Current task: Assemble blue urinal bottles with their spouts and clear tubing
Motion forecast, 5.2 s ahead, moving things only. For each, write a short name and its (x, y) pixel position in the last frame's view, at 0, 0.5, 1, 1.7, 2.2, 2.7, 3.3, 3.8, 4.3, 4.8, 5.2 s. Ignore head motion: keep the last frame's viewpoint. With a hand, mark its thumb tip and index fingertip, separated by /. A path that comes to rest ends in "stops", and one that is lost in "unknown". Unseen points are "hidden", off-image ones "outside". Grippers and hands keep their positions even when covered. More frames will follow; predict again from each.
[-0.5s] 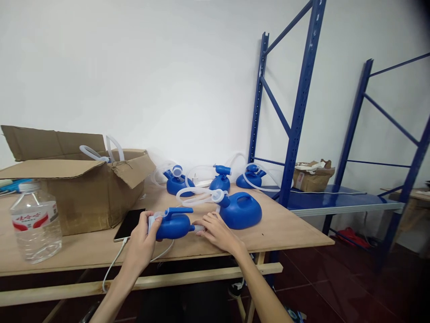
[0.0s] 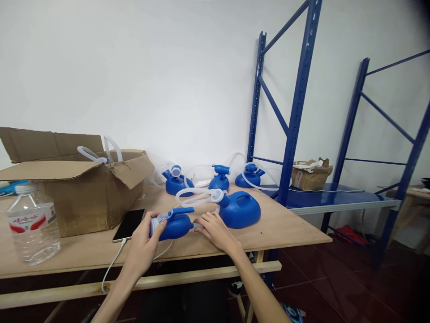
blue urinal spout with handle: (174, 225) (174, 225) (171, 230) (172, 238) (159, 227) (160, 235) (160, 236) (159, 218) stops
clear corrugated tubing: (194, 196) (194, 196) (199, 203) (201, 209) (204, 208) (210, 212) (209, 211) (203, 204) stops
left hand: (165, 218)/(162, 220) (164, 218)/(161, 218) (177, 232)/(158, 220) (176, 242)/(158, 224) (164, 226)/(144, 214) (165, 238)/(142, 220) (165, 234)/(148, 221) (155, 213)/(142, 210) (158, 215)/(144, 210) stops
right hand: (195, 229)/(194, 224) (194, 230)/(196, 227) (194, 237)/(197, 231) (192, 244)/(194, 238) (192, 232)/(192, 220) (194, 236)/(192, 230) (185, 239)/(186, 232) (204, 211)/(196, 213) (209, 210)/(200, 217) (206, 212)/(199, 218) (206, 213)/(200, 218)

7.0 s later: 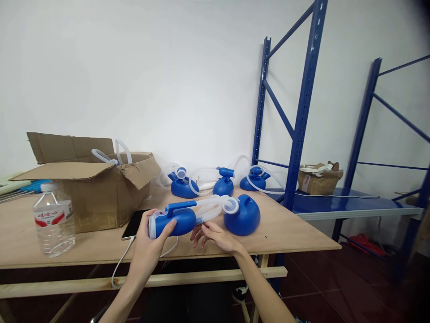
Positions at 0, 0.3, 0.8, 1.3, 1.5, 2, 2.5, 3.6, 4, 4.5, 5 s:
blue urinal spout with handle: (175, 222) (175, 221) (175, 221) (175, 221) (175, 221) (174, 221) (174, 220) (174, 221) (176, 220) (180, 221) (187, 222)
left hand: (174, 215)/(161, 213) (173, 216)/(161, 213) (174, 216)/(162, 212) (174, 217)/(161, 212) (173, 216)/(161, 212) (173, 216)/(161, 212) (174, 216)/(160, 213) (175, 218)/(161, 213) (174, 219)/(162, 212) (177, 224)/(167, 214) (182, 232)/(172, 216)
right hand: (201, 225)/(194, 232) (199, 228)/(195, 233) (197, 228)/(194, 233) (197, 226)/(195, 233) (197, 224)/(195, 233) (195, 224)/(194, 235) (192, 223)/(191, 235) (192, 224)/(191, 236) (196, 225)/(193, 233) (204, 213)/(199, 229) (208, 210)/(204, 229)

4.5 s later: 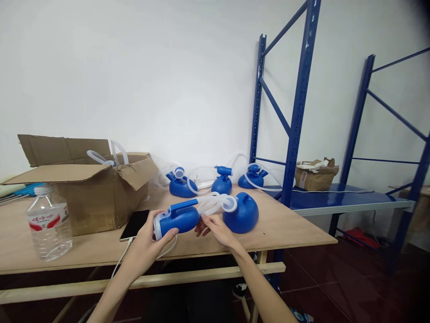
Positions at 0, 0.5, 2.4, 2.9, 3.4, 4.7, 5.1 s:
blue urinal spout with handle: (178, 221) (185, 221) hidden (200, 202) hidden (244, 188) (254, 192)
clear corrugated tubing: (210, 205) (212, 203) hidden (175, 178) hidden (198, 193) (201, 188)
left hand: (175, 224)/(165, 214) (180, 231)/(170, 216) unknown
right hand: (202, 212)/(197, 229) (206, 208)/(203, 228) (257, 203)/(257, 196) (241, 212)/(249, 199) unknown

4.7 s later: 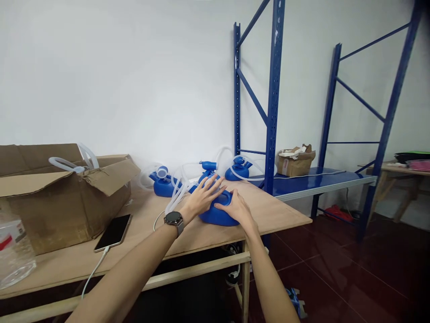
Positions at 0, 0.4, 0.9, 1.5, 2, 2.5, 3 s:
blue urinal spout with handle: (210, 182) (220, 184) (220, 184) (220, 184) (220, 184) (222, 185) (224, 185)
blue urinal bottle: (218, 208) (219, 207) (225, 207) stops
clear corrugated tubing: (179, 191) (182, 186) (188, 198) (187, 188) (186, 181) (198, 182) (199, 190)
left hand: (209, 198)/(226, 187) (189, 210)/(203, 203) (181, 223)/(180, 207) (176, 198)/(174, 194) (172, 178)/(170, 178) (200, 179)/(197, 181) (188, 208)/(192, 199)
right hand: (216, 204)/(229, 193) (217, 202)/(228, 189) (224, 202)/(233, 189) (228, 204)/(233, 190) (228, 204)/(235, 189) unknown

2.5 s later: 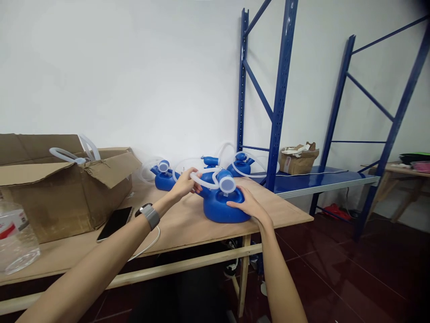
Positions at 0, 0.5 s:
left hand: (202, 173)/(200, 176) (190, 202)/(193, 193)

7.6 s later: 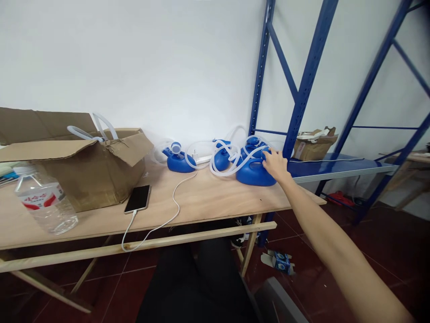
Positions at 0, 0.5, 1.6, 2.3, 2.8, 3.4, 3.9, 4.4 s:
blue urinal bottle with spout and tubing: (181, 160) (181, 160) (183, 160) (184, 158) (181, 160) (198, 182) (209, 193) (210, 190)
right hand: (263, 159)/(261, 152) (268, 155)/(281, 142) (199, 187)/(198, 178) (206, 178)/(206, 167) (206, 182)/(202, 172) (193, 179)/(207, 150) (199, 177)/(198, 157) (202, 178)/(198, 154)

